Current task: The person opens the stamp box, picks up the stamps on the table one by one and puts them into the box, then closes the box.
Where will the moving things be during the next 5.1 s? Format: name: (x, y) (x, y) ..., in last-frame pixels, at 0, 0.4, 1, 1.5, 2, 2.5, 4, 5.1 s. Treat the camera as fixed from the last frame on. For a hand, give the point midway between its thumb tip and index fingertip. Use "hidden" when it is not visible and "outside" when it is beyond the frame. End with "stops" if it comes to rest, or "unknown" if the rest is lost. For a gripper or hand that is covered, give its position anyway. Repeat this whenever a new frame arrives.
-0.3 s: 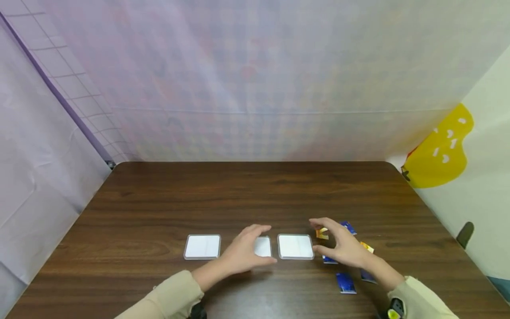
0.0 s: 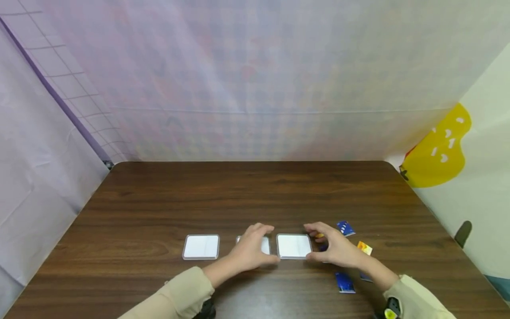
clear plastic box lid: (294, 246) (294, 246) (294, 246) (295, 247) (295, 243) (294, 222) (290, 218) (290, 217)
left hand: (284, 241) (285, 244) (286, 246) (286, 247) (286, 246) (287, 246) (278, 242) (248, 247)
right hand: (311, 238) (309, 242) (310, 245) (309, 246) (311, 239) (308, 221) (303, 215) (273, 242)

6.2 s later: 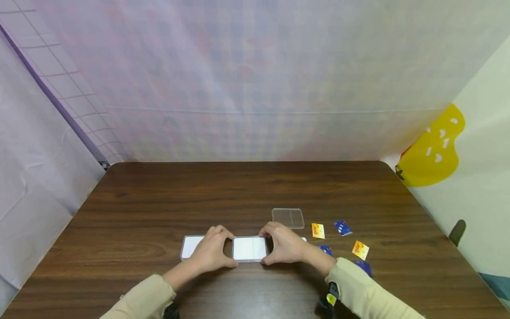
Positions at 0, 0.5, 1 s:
clear plastic box lid: (250, 248) (248, 249) (248, 228)
right hand: (268, 247) (268, 245) (267, 229)

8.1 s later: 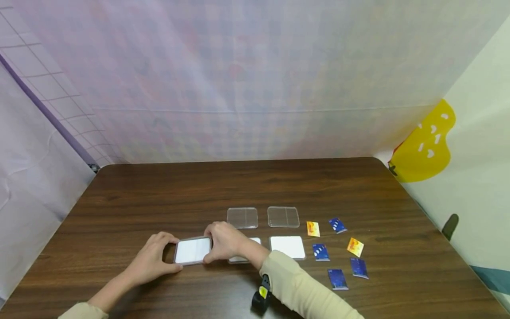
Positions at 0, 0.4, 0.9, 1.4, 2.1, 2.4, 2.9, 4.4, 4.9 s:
clear plastic box lid: (193, 251) (193, 250) (195, 244) (198, 223) stops
left hand: (191, 251) (191, 251) (191, 251) (191, 250) (191, 251) (191, 250) (192, 249) (279, 244) (279, 244)
right hand: (214, 247) (214, 246) (217, 239) (217, 220) (215, 218) (215, 217) (221, 213) (320, 224) (320, 225)

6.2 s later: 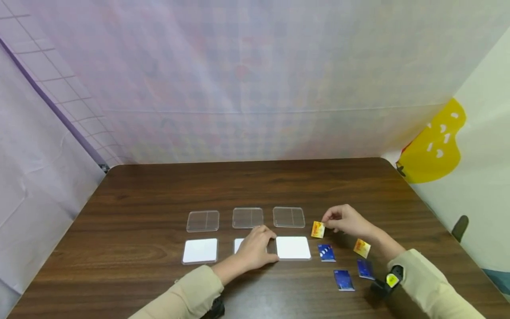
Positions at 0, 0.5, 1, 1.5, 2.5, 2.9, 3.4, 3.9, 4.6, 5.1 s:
yellow and orange stamp: (318, 229) (298, 240) (285, 244) stops
right hand: (329, 223) (311, 231) (297, 235) (296, 236) (302, 231) (325, 226) (363, 233) (368, 245) (368, 246) (373, 242)

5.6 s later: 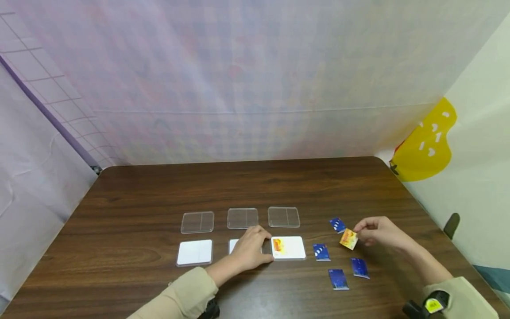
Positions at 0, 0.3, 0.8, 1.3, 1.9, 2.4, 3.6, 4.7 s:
yellow and orange stamp: (349, 239) (337, 239) (311, 240) (299, 245) stops
right hand: (360, 233) (349, 231) (323, 232) (310, 236) (305, 237) (305, 236) (309, 233) (326, 248)

